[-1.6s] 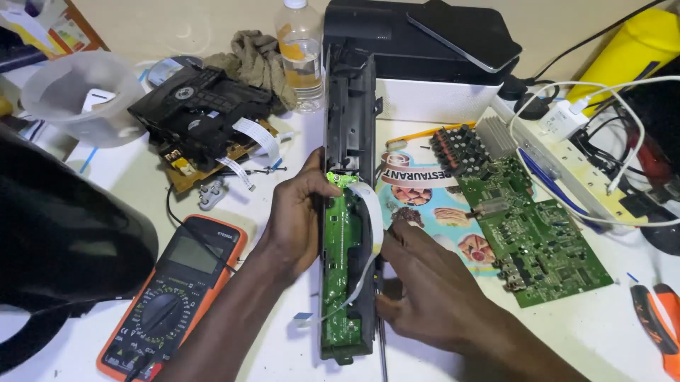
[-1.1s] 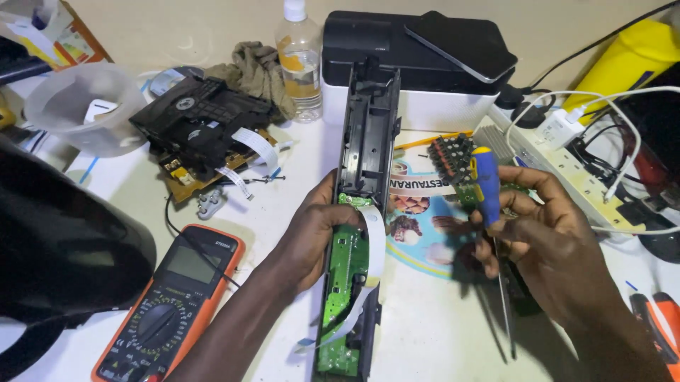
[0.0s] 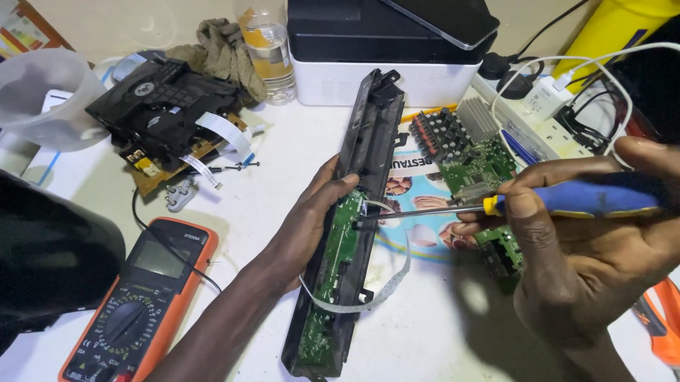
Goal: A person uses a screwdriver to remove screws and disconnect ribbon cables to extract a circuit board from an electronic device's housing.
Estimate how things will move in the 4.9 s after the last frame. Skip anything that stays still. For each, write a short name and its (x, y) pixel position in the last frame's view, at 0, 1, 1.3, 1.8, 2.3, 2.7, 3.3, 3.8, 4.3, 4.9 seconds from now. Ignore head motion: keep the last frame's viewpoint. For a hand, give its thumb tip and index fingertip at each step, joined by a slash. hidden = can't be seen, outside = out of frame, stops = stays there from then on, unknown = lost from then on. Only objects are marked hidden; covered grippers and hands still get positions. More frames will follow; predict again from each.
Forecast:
long black plastic panel with green circuit board: (346, 221) (339, 221) (337, 215) (334, 211) (355, 217) (349, 217) stops
blue and yellow screwdriver: (505, 205) (469, 176) (464, 188) (449, 167) (414, 138) (403, 120) (398, 119) (444, 74) (389, 102) (384, 102)
left hand: (352, 177)/(356, 149) (337, 171)/(340, 152) (331, 165)/(337, 149) (339, 171)/(353, 159) (342, 188)/(343, 160) (336, 216)/(347, 190) (358, 218)/(360, 204) (321, 168)/(310, 173) (351, 212)/(329, 198) (357, 210)/(330, 194)
right hand: (527, 187)/(625, 152) (516, 180)/(486, 160) (490, 222)/(461, 139) (459, 157)/(472, 129) (377, 178)/(393, 142) (383, 159)/(377, 118) (361, 173)/(385, 177) (398, 88)/(428, 39) (353, 108)/(382, 86) (353, 106)/(382, 85)

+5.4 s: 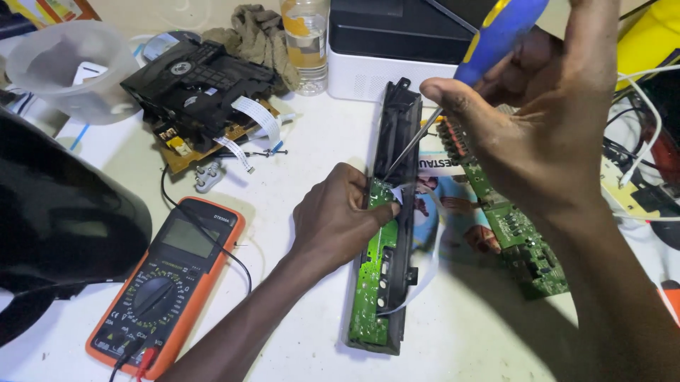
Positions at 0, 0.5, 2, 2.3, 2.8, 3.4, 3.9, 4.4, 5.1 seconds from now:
blue and yellow screwdriver: (463, 76) (456, 76) (450, 90) (428, 93) (441, 82) (539, 53) (545, 61) (468, 131) (427, 180)
left hand: (396, 206)/(365, 192) (399, 206)/(372, 186) (391, 199)/(367, 190) (389, 193)/(373, 184) (385, 194)/(368, 169) (376, 181)/(379, 192) (364, 189)/(354, 183) (388, 217)/(360, 202) (379, 219)/(378, 199)
right hand: (413, 75)/outside (414, 92)/(433, 24) (410, 129)/(430, 135) (388, 142)/(394, 133) (393, 145)/(397, 139) (437, 107)/(438, 100) (442, 112)/(446, 112) (389, 202)/(406, 118) (397, 198)/(418, 125)

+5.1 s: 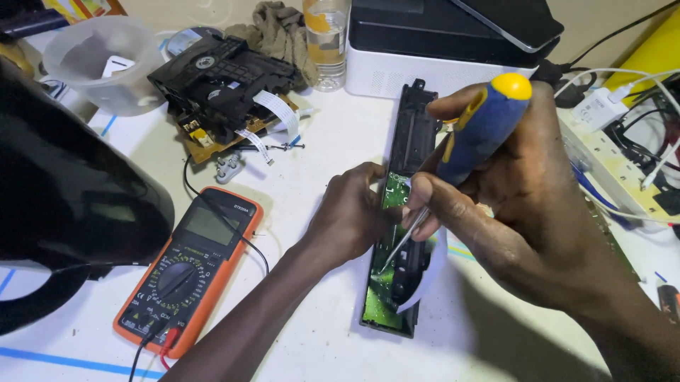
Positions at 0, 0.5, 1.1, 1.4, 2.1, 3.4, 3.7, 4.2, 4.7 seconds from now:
long black plastic panel with green circuit board: (402, 202) (401, 201) (402, 205) (401, 207) (401, 251) (406, 275) (417, 254) (402, 269) (404, 261)
blue and yellow screwdriver: (452, 170) (451, 172) (439, 173) (440, 175) (431, 209) (433, 205) (435, 193) (439, 192) (445, 183)
left hand: (396, 213)/(395, 193) (398, 212)/(393, 190) (404, 210)/(387, 181) (406, 210)/(388, 179) (412, 203)/(394, 205) (416, 244)/(423, 208) (400, 185)/(390, 168) (423, 168)/(417, 179) (439, 224)/(417, 121)
right hand: (422, 186)/(445, 116) (421, 186)/(443, 119) (394, 202)/(479, 71) (390, 202)/(481, 83) (430, 220)/(412, 136) (466, 139)/(396, 171) (466, 159)/(426, 145) (487, 159)/(407, 167) (488, 111)/(391, 192)

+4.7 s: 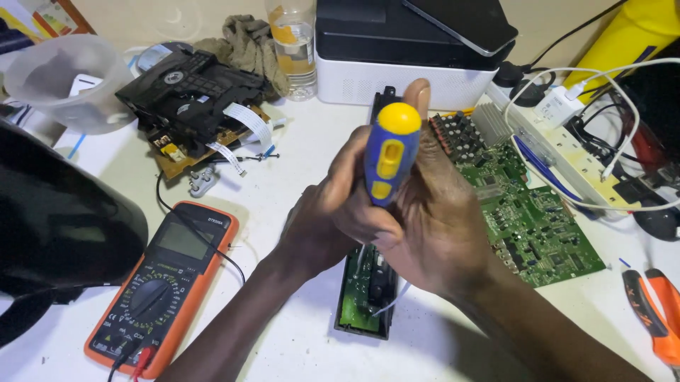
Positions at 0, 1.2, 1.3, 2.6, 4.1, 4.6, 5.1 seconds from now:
long black plastic panel with green circuit board: (371, 265) (373, 194) (376, 199) stops
blue and yellow screwdriver: (382, 191) (394, 199) (415, 193) (446, 238) hidden (419, 288) (428, 288)
left hand: (401, 227)/(376, 128) (344, 281)/(359, 265) (343, 283)/(353, 275) (378, 258)/(336, 246) (368, 257)/(336, 243) stops
right hand: (419, 120)/(331, 202) (368, 242)/(358, 243) (380, 243)/(368, 212) (409, 260)/(424, 233) unknown

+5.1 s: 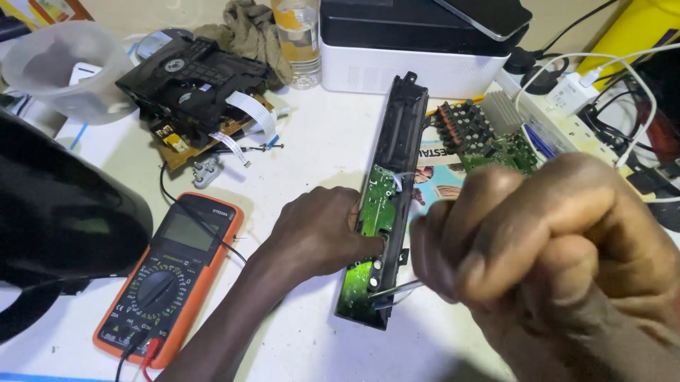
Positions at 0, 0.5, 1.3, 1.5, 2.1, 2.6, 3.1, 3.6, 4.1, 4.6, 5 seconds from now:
blue and yellow screwdriver: (460, 284) (483, 286) (459, 276) (465, 276) (442, 254) (439, 248) (437, 254) (607, 121) (475, 137) (427, 129) (419, 142)
left hand: (383, 248)/(347, 236) (381, 248)/(351, 239) (383, 250)/(362, 239) (384, 251)/(363, 239) (361, 266)/(363, 233) (343, 295)/(362, 301) (346, 291)/(360, 294) (366, 293)/(363, 302) (354, 185)/(369, 187) (364, 245)/(349, 224) (389, 206)/(373, 180)

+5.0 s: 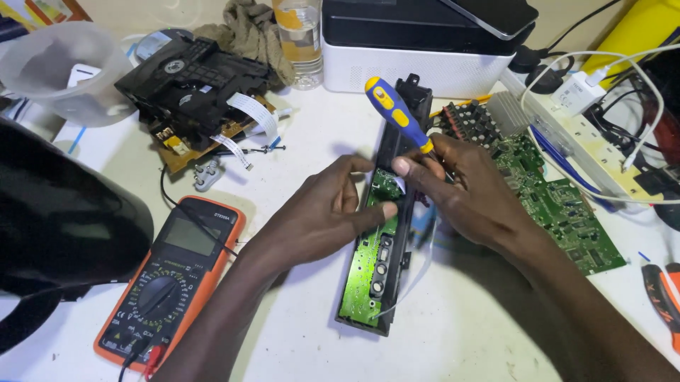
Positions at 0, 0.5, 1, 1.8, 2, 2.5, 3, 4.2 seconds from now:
blue and yellow screwdriver: (421, 141) (402, 167) (393, 173) (400, 163) (407, 163) (403, 169) (404, 165) (387, 165)
left hand: (390, 207)/(374, 179) (368, 185)/(367, 186) (374, 193)/(360, 195) (380, 187)/(375, 189) (382, 186)/(372, 184) (376, 184)/(379, 172) (375, 181)/(374, 180) (342, 222)/(353, 208)
right hand: (397, 170)/(416, 175) (387, 243)/(421, 208) (398, 245)/(420, 205) (395, 243)/(421, 198) (399, 240)/(426, 195) (398, 240)/(427, 200) (397, 238)/(425, 195) (371, 231)/(406, 200)

